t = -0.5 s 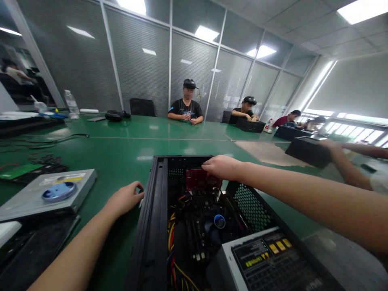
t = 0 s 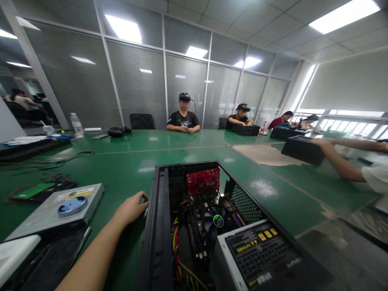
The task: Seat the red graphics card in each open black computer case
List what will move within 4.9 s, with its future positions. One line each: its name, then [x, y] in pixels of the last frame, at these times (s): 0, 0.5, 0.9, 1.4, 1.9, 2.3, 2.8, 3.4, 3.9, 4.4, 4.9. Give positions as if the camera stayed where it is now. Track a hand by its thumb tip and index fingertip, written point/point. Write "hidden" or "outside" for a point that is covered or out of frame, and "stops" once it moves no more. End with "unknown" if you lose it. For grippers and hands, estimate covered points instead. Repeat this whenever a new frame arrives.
open black computer case: [218, 230] [199, 208] [186, 130] stops
open black computer case: [303, 150] [303, 150] [303, 150] [303, 150] [303, 150] [303, 150] [303, 150] [303, 150] [303, 150] [303, 150] [254, 156]
left hand: [148, 202]/[148, 199] [142, 198]/[141, 198] [140, 196]/[139, 197] [142, 196]/[139, 197] [150, 193]/[146, 193] [159, 194]/[154, 190] [160, 194]/[156, 191] [157, 194]/[153, 192] [155, 193]/[153, 192] [155, 193]/[151, 190] [157, 194]/[154, 193]

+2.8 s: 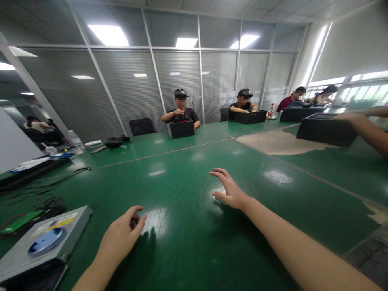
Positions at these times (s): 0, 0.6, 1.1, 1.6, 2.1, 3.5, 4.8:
open black computer case: [327, 130] [327, 130] [327, 130] [327, 130] [263, 147] [239, 192] [219, 230]
red graphics card: hidden hidden hidden hidden hidden [209, 168] [190, 167]
left hand: [145, 217]/[142, 211] [141, 217]/[140, 213] [140, 217]/[139, 213] [140, 215]/[138, 209] [144, 216]/[143, 212] [147, 213]/[147, 208] [151, 223]/[157, 210]
right hand: [212, 194]/[211, 173] [194, 218]/[190, 194] [191, 232]/[181, 210] [198, 207]/[194, 186] [244, 148]/[251, 142] [210, 202]/[232, 191] [197, 163]/[195, 162]

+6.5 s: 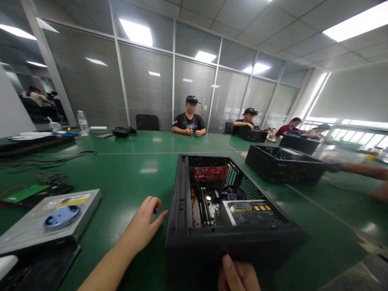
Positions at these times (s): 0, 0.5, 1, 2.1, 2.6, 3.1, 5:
open black computer case: [208, 159] [194, 131] stops
open black computer case with blue fan: [284, 164] [284, 164] [272, 162] [260, 193] [239, 229] [226, 215] hidden
left hand: [166, 210]/[162, 211] [156, 208]/[154, 208] [175, 213]/[176, 210] [169, 205]/[166, 198] unknown

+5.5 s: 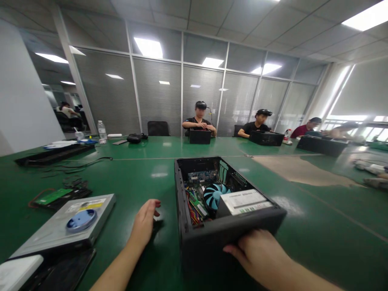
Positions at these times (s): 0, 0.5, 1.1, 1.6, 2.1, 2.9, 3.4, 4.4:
open black computer case with blue fan: [221, 210] [194, 143] stops
black smartphone: [70, 271] [70, 271] [70, 271] [70, 271] [70, 271] outside outside outside
left hand: [154, 202]/[161, 205] [157, 201]/[161, 204] [164, 204]/[167, 207] [174, 213]/[176, 213] [165, 203]/[173, 204] outside/[73, 286] outside/[65, 281] outside
right hand: [228, 244]/[243, 256] [163, 197]/[164, 187] [217, 215]/[216, 216] [250, 190]/[243, 193] [263, 184]/[247, 188] [253, 192]/[244, 195] [251, 194]/[242, 197] [247, 198]/[241, 200]

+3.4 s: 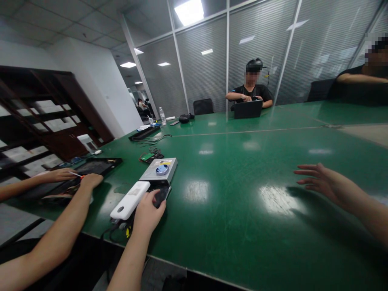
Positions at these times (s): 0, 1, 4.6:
black smartphone: [159, 198] [153, 208] hidden
left hand: [163, 200]/[159, 192] [125, 206]/[125, 200] [227, 171]/[223, 168]
right hand: [316, 165]/[301, 168] [309, 169]/[298, 171] [358, 128]/[376, 126]

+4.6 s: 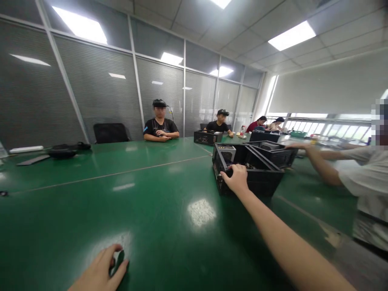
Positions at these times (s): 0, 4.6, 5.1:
open black computer case: [247, 168] outside [161, 288]
right hand: [223, 172]/[229, 170] outside/[209, 276] [244, 273]/[235, 220]

